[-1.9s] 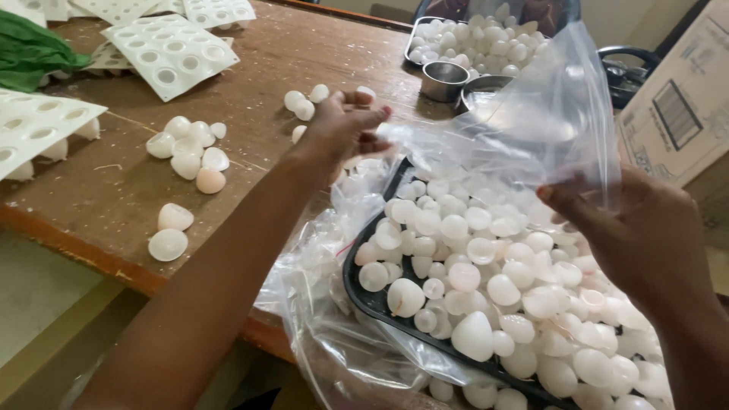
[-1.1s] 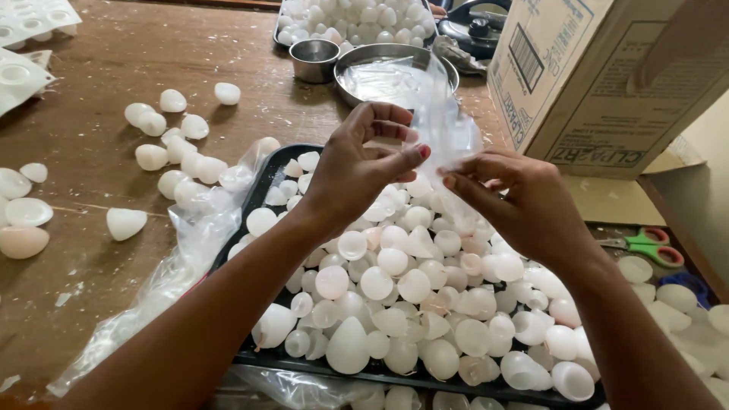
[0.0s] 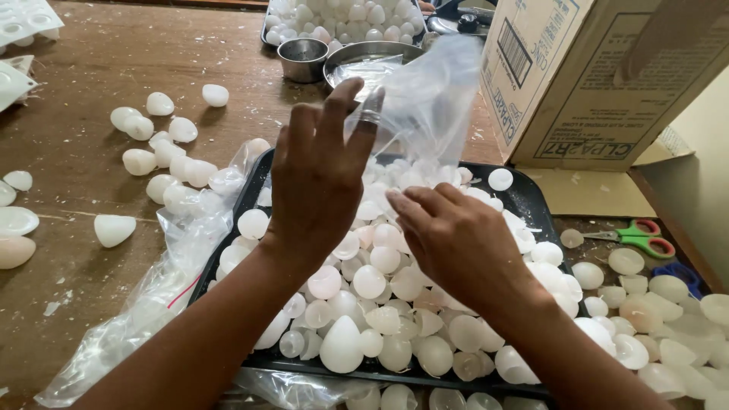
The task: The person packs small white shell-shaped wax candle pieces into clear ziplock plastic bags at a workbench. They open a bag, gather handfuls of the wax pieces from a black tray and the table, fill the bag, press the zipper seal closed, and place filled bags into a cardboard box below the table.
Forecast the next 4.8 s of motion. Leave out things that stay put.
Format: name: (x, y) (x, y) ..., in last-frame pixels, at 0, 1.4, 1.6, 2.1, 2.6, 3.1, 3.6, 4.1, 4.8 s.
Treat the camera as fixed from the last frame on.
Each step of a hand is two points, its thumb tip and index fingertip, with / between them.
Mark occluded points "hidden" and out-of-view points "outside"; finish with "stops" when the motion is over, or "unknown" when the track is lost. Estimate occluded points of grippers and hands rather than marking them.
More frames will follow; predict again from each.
clear ziplock bag: (419, 114) (427, 163) (431, 164) (437, 167) (434, 167) (357, 109) (324, 96) (331, 102) (319, 91)
round white wax shell: hidden hidden hidden (546, 266) (561, 273) (568, 292) (490, 285) hidden hidden
egg-shaped white wax shell: (341, 345) (341, 345) (341, 345) (341, 345) (341, 345) (341, 345) (341, 345) (341, 345) (365, 317)
left hand: (344, 132)/(370, 93) (363, 189)/(417, 136) (364, 188)/(417, 137) (373, 196)/(424, 145) (368, 196)/(418, 146) (303, 149)/(307, 84) (279, 134)/(267, 63) (281, 138)/(272, 69) (266, 125)/(250, 47)
right hand: (397, 226)/(394, 196) (538, 304)/(543, 249) (522, 317)/(516, 249) (514, 293)/(515, 260) (541, 286)/(536, 253) (568, 317)/(563, 281) (448, 285)/(453, 269) (450, 268)/(441, 251) (386, 342)/(351, 304)

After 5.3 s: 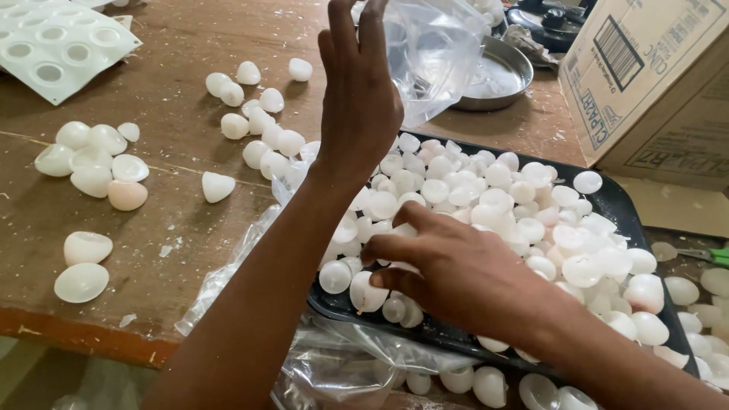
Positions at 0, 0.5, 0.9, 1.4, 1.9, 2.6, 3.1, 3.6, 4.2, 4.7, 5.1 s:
clear ziplock bag: (431, 59) (463, 83) (477, 130) (461, 135) (472, 151) (448, 95) (423, 85) (395, 69) (376, 61) (296, 46) (324, 46)
egg-shaped white wax shell: (450, 269) (452, 234) (550, 141) (538, 154) hidden hidden hidden hidden hidden hidden hidden
white wax shell with wick: (368, 290) (413, 257) (497, 145) (488, 126) hidden hidden hidden hidden hidden hidden hidden
left hand: (370, 82)/outside (405, 107)/(436, 27) (459, 176)/(504, 78) (460, 173)/(484, 80) (465, 189)/(497, 95) (420, 108)/(435, 6) (399, 84)/(408, 6) (361, 81)/outside (344, 64)/outside (295, 63)/outside (321, 75)/outside
right hand: (369, 281)/(362, 259) (424, 287)/(410, 235) (490, 181)/(502, 127) (494, 126)/(500, 101) (475, 173)/(509, 137) (501, 305)/(467, 275) (556, 290)/(547, 267) (430, 277)/(393, 213) (521, 236)/(496, 224) (415, 192)/(393, 162) (469, 287)/(420, 269)

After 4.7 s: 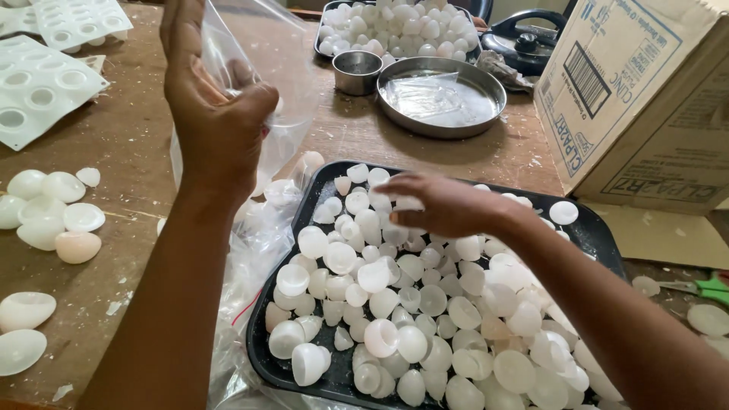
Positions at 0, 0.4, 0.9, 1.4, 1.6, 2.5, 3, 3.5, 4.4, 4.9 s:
clear ziplock bag: (256, 85) (285, 84) (304, 94) (341, 98) (379, 114) (492, 173) (593, 190) (605, 194) (661, 212) (655, 205)
left hand: (257, 102)/outside (285, 112)/(247, 9) (298, 110)/(263, 8) (330, 130)/(318, 24) (359, 154)/(363, 42) (445, 185)/(512, 81) (522, 209)/(625, 89) (539, 224)/(628, 101) (572, 243)/(704, 119) (564, 248)/(682, 108)
right hand: (391, 220)/(369, 189) (444, 321)/(395, 302) (502, 220)/(487, 195) (474, 189)/(446, 172) (484, 230)/(460, 210) outside outside outside outside outside

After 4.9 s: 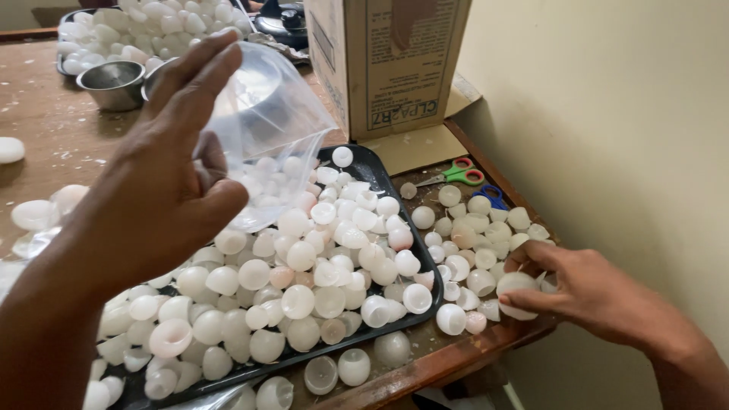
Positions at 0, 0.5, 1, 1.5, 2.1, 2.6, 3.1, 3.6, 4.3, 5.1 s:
clear ziplock bag: (268, 131) (212, 151) (133, 142) outside (228, 322) (220, 323) (218, 322) (220, 323) (222, 319) (225, 317)
wide white wax shell: (518, 296) (213, 130) hidden hidden hidden hidden hidden hidden hidden hidden
left hand: (221, 186)/(234, 51) (156, 159)/(157, 18) (17, 128)/(46, 114) unknown
right hand: (500, 290)/(515, 269) (190, 123)/(213, 70) (142, 92)/(196, 68) (193, 29)/(203, 26) (259, 185)/(248, 186) (229, 177)/(228, 166) (223, 181)/(230, 186) (222, 175)/(224, 183) (227, 170)/(232, 175) (217, 175)/(220, 185)

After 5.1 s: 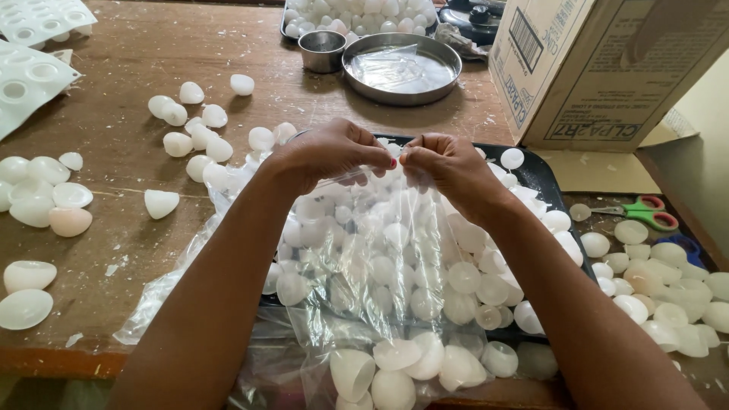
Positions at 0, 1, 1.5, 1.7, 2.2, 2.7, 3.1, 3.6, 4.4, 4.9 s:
left hand: (392, 164)/(387, 168) (381, 163)/(374, 171) (380, 165)/(371, 171) (372, 167)/(364, 171) (370, 170)/(363, 174) (361, 171)/(356, 175) (375, 165)/(367, 171) (370, 165)/(362, 171) (348, 169)/(342, 172) (341, 169)/(334, 170)

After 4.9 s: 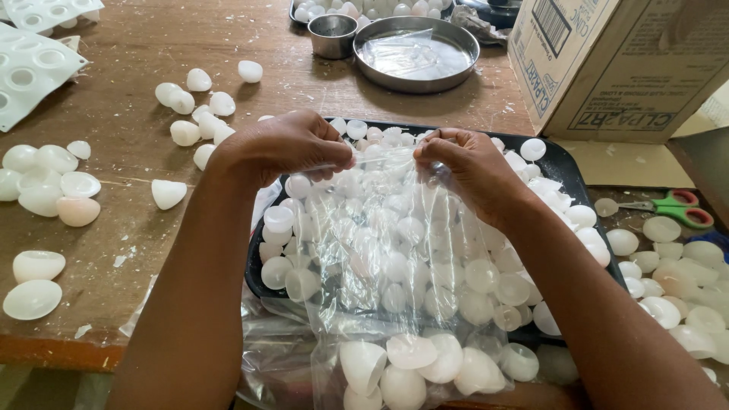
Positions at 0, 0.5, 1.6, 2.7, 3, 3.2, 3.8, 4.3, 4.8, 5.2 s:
left hand: (351, 163)/(344, 164) (335, 167)/(327, 174) (315, 167)/(310, 171) (326, 162)/(324, 162) (332, 158)/(333, 161) (335, 161)/(332, 163) (335, 161)/(330, 163) (339, 157)/(328, 162) (336, 149)/(327, 155) (315, 154)/(307, 160)
right hand: (421, 149)/(421, 154) (421, 148)/(422, 154) (428, 143)/(431, 149) (430, 144)/(431, 149) (429, 145)/(430, 151) (430, 144)/(430, 149) (381, 148)/(382, 129) (345, 156)/(357, 161) (349, 150)/(359, 155) (341, 150)/(351, 152)

